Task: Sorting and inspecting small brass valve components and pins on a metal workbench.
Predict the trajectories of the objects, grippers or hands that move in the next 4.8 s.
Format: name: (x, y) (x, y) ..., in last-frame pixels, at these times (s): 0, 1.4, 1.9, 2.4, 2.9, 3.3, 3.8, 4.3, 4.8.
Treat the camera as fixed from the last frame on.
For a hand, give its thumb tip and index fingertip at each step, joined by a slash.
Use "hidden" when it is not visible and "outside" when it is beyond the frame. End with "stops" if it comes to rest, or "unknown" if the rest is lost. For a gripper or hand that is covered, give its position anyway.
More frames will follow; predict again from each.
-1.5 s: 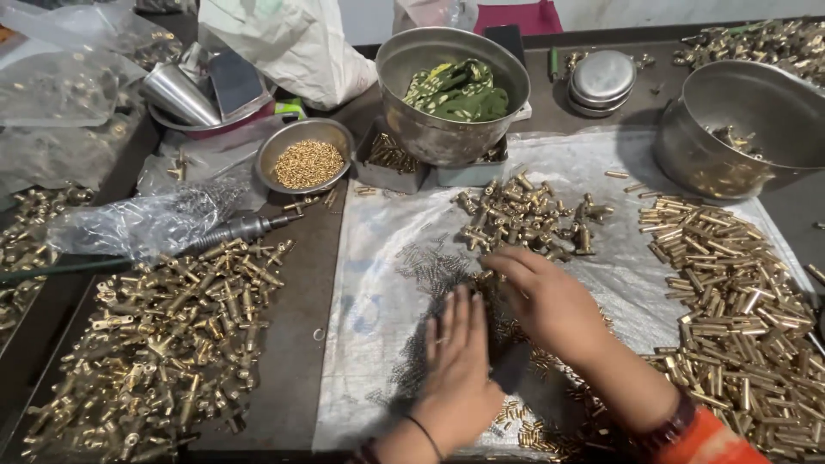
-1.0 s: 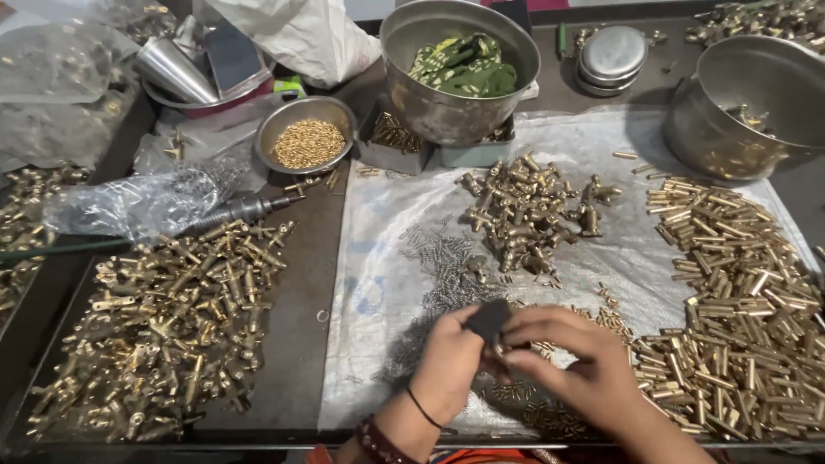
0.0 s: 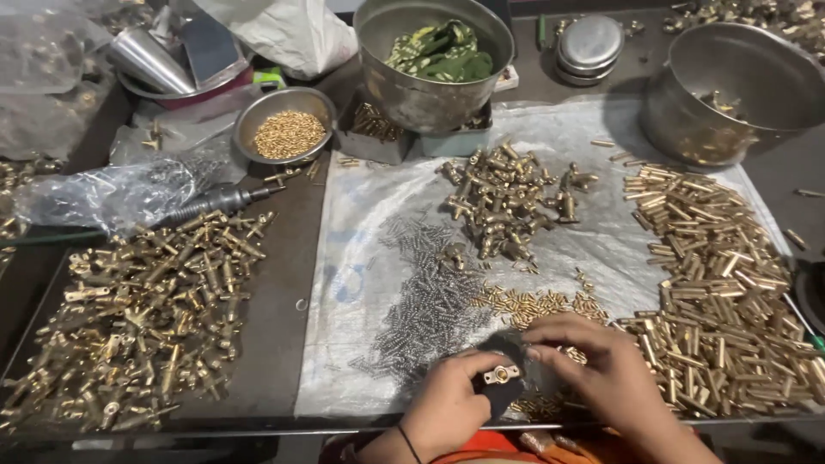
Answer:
brass valve body with flange: (501, 374) (493, 361) (496, 380) (484, 382) (487, 383) (473, 371) (468, 370) (482, 331) hidden
brass plunger tube: hidden (549, 321) (504, 361) (487, 371) hidden hidden hidden hidden hidden
left hand: (500, 393)/(511, 368) (487, 389)/(502, 359) (512, 406)/(513, 396) (517, 409)/(527, 396) (489, 361)/(500, 386) (469, 329)/(486, 380) (458, 337)/(477, 367) (481, 352)/(490, 374) (480, 345)/(496, 340)
right hand: (538, 354)/(532, 339) (558, 341)/(545, 310) (517, 363)/(510, 353) (502, 380)/(493, 365) (527, 347)/(527, 317) (513, 357)/(503, 335) (484, 373)/(483, 361) (506, 327)/(506, 316) (517, 287)/(517, 276)

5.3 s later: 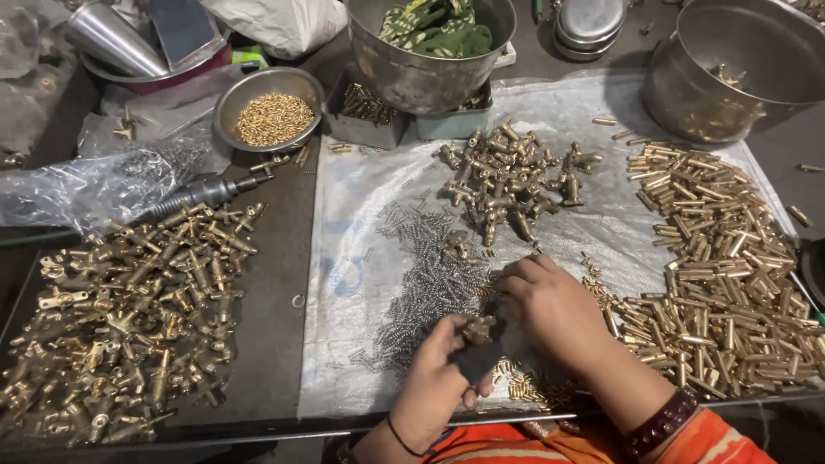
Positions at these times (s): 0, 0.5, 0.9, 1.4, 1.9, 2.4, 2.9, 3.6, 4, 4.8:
brass valve body with flange: (477, 331) (489, 350) (489, 357) (487, 355) (481, 352) (474, 345) (496, 363) (482, 370) (474, 374) (456, 367)
left hand: (486, 350)/(482, 329) (502, 369)/(503, 350) (509, 370)/(499, 357) (506, 370)/(495, 352) (501, 364)/(505, 371) (495, 364)/(498, 350) (503, 385)/(520, 367) (489, 360)/(499, 365) (481, 345)/(494, 374) (450, 321)/(470, 355)
right hand: (508, 304)/(502, 289) (503, 359)/(506, 345) (645, 253)/(654, 236) (655, 247)/(650, 231) (537, 326)/(533, 302) (508, 358)/(503, 343) (519, 343)/(510, 333) (533, 256)/(532, 245) (537, 259)/(544, 241) (476, 364)/(473, 354)

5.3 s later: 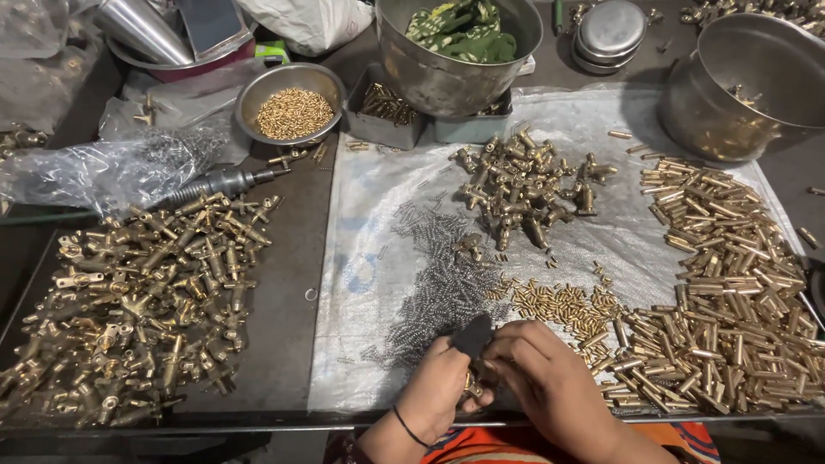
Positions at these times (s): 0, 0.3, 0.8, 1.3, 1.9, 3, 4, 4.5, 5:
brass valve body with flange: hidden hidden hidden (476, 302) (494, 353) (491, 347) (503, 365) (507, 371) (505, 376)
brass plunger tube: hidden hidden hidden hidden hidden hidden (661, 293) (517, 357) (520, 364)
left hand: (475, 324)/(492, 356) (490, 332)/(502, 366) (510, 359)/(520, 369) (483, 320)/(498, 305) (513, 371)/(522, 358) (511, 362)/(514, 359) (526, 379)/(530, 370) (523, 386)/(528, 375) (526, 394)/(529, 383)
right hand: (495, 370)/(494, 357) (505, 380)/(508, 365) (549, 250)/(564, 223) (511, 308)/(513, 287) (555, 301)/(539, 281) (543, 343)/(537, 326) (635, 293)/(646, 282) (534, 355)/(519, 351) (535, 362)/(524, 357)

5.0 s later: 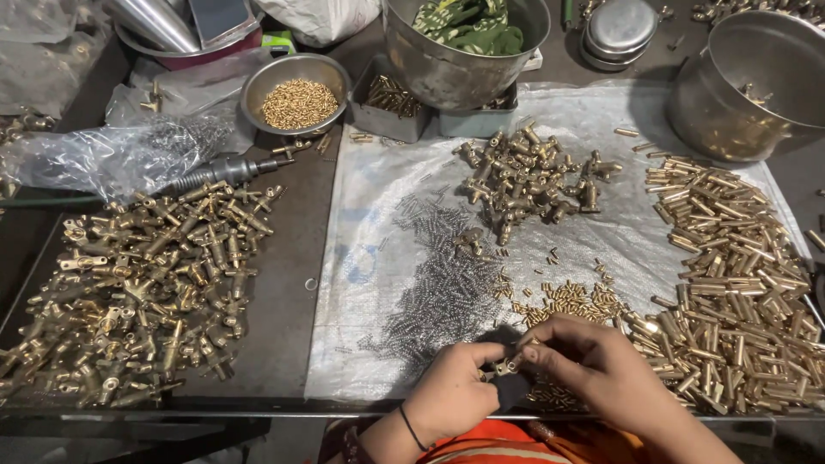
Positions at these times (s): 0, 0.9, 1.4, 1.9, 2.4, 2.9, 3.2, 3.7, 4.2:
brass valve body with flange: (504, 369) (501, 370) (490, 359) (486, 356) (479, 350) (486, 353) hidden hidden hidden
left hand: (525, 388)/(528, 376) (526, 388)/(531, 384) (490, 330)/(506, 363) (485, 321)/(506, 355) (475, 316)/(493, 347) (482, 322)/(493, 347) (496, 325)/(508, 357) (522, 360)/(519, 361) (530, 379)/(530, 384)
right hand: (535, 356)/(523, 350) (523, 366)/(512, 363) (544, 298)/(539, 284) (542, 300)/(549, 287) (508, 355)/(509, 341) (502, 374)/(498, 347) (509, 374)/(506, 355) (534, 240)/(535, 221) (561, 214)/(571, 185)

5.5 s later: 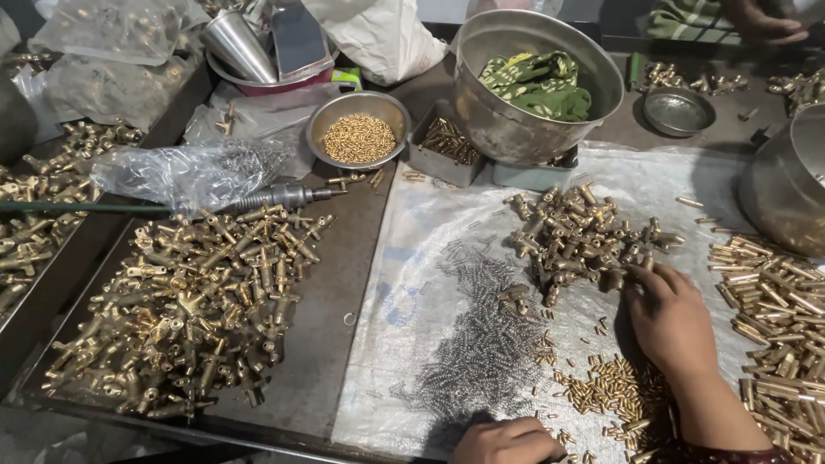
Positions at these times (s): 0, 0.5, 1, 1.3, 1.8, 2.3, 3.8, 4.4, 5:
brass valve body with flange: hidden hidden hidden hidden hidden hidden hidden (498, 432) (543, 432)
left hand: (561, 453)/(551, 456) (559, 452)/(554, 451) (532, 448)/(523, 432) (342, 338)/(363, 328) (214, 279)/(183, 255) (239, 297)/(212, 262) (475, 456)/(492, 348) (491, 461)/(503, 422) (534, 456)/(541, 430)
right hand: (630, 292)/(637, 268) (630, 293)/(639, 263) (625, 295)/(633, 268) (626, 296)/(635, 269) (626, 298)/(635, 271) (627, 298)/(635, 272) (506, 422)/(504, 404) (602, 347)/(600, 340) (555, 349)/(557, 331)

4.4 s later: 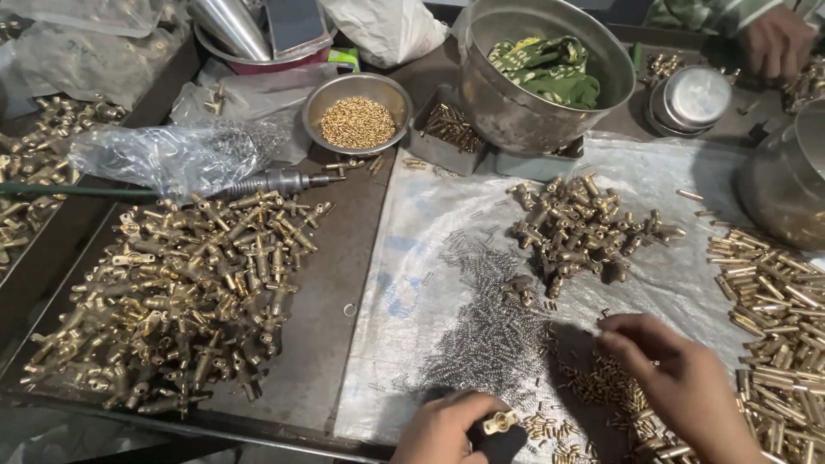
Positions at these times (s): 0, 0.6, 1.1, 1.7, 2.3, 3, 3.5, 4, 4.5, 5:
brass valve body with flange: (500, 421) (545, 422) (519, 424) (521, 425) (520, 425) (529, 424) (533, 425) (532, 424) (533, 426) (519, 405)
left hand: (493, 451)/(505, 412) (537, 445)/(543, 420) (529, 449)/(527, 409) (532, 449)/(528, 409) (528, 452)/(523, 412) (536, 448)/(522, 416) (541, 448)/(533, 416) (558, 450)/(563, 439) (544, 459)/(567, 438) (539, 431)/(549, 409)
right hand: (605, 338)/(603, 331) (558, 340)/(560, 322) (534, 426)/(538, 409) (544, 436)/(547, 421) (552, 436)/(551, 415) (593, 412)/(583, 375) (679, 400)/(685, 384) (716, 408)/(714, 381) (710, 383)/(720, 366) (572, 411)/(559, 385)

